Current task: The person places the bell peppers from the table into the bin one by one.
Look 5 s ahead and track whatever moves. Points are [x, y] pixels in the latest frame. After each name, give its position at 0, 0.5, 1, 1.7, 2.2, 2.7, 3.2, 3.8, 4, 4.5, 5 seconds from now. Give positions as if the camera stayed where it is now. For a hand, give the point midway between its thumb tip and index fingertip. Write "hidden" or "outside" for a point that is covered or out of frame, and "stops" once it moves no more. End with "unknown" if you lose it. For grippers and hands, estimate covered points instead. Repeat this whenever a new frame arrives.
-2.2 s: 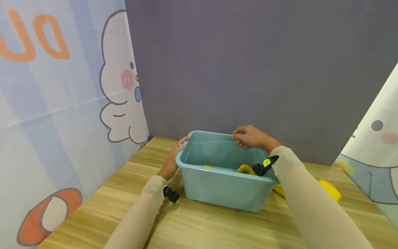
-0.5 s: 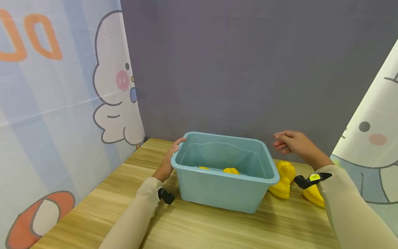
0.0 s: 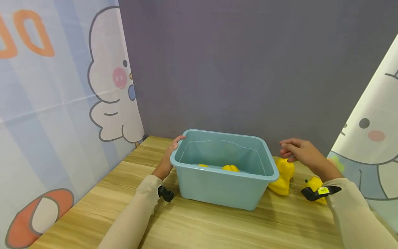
right hand: [286, 146] [299, 157] [307, 168] [320, 169] [332, 171] [332, 176] [328, 181] [323, 187] [322, 189] [319, 190] [319, 190]

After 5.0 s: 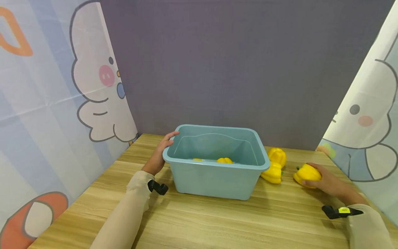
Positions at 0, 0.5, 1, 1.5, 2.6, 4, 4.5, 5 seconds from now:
yellow bell pepper: [308, 176] [311, 175] [315, 175] [316, 174] [317, 174] [308, 170] [302, 164] [292, 162]
right hand: [311, 175] [315, 174] [321, 175] [322, 177] [326, 179] [314, 171] [306, 164] [297, 162]

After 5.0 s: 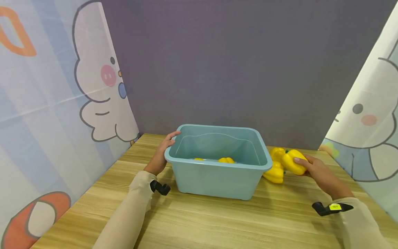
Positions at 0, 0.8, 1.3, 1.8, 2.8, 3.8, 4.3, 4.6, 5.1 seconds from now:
yellow bell pepper: [295, 162] [291, 157] [287, 154] [283, 152] [273, 136] [262, 131] [255, 129] [249, 128] [245, 124]
right hand: [300, 162] [295, 156] [292, 153] [288, 151] [277, 132] [263, 129] [256, 128] [250, 127] [245, 124]

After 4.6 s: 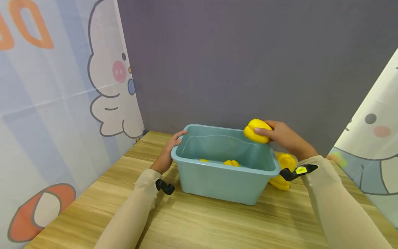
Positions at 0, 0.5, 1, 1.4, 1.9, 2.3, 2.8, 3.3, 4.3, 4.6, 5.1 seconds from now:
yellow bell pepper: [257, 131] [254, 128] [244, 128] [238, 128] [234, 128] [234, 131] [234, 136] [234, 138] [217, 160] stops
right hand: [259, 131] [254, 127] [244, 128] [239, 129] [234, 128] [233, 131] [232, 138] [231, 139] [231, 132] [232, 131] [241, 130]

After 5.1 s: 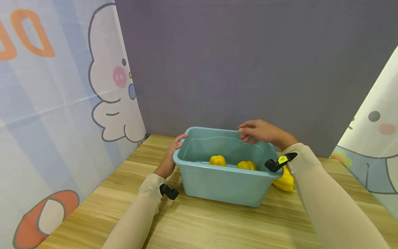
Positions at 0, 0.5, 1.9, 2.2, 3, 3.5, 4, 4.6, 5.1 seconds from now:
right hand: [241, 131] [255, 127] [290, 153] [294, 156] [295, 162] [292, 170] [291, 174] [289, 177] [288, 177]

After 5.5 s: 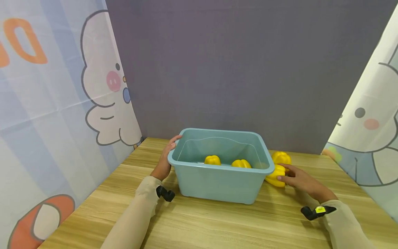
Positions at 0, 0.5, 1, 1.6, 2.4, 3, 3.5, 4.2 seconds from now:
yellow bell pepper: [277, 176] [277, 176] [277, 175] [278, 173] [280, 168] [280, 163] [280, 159] [280, 154]
right hand: [283, 173] [284, 174] [285, 173] [286, 170] [288, 165] [288, 160] [289, 156] [289, 150]

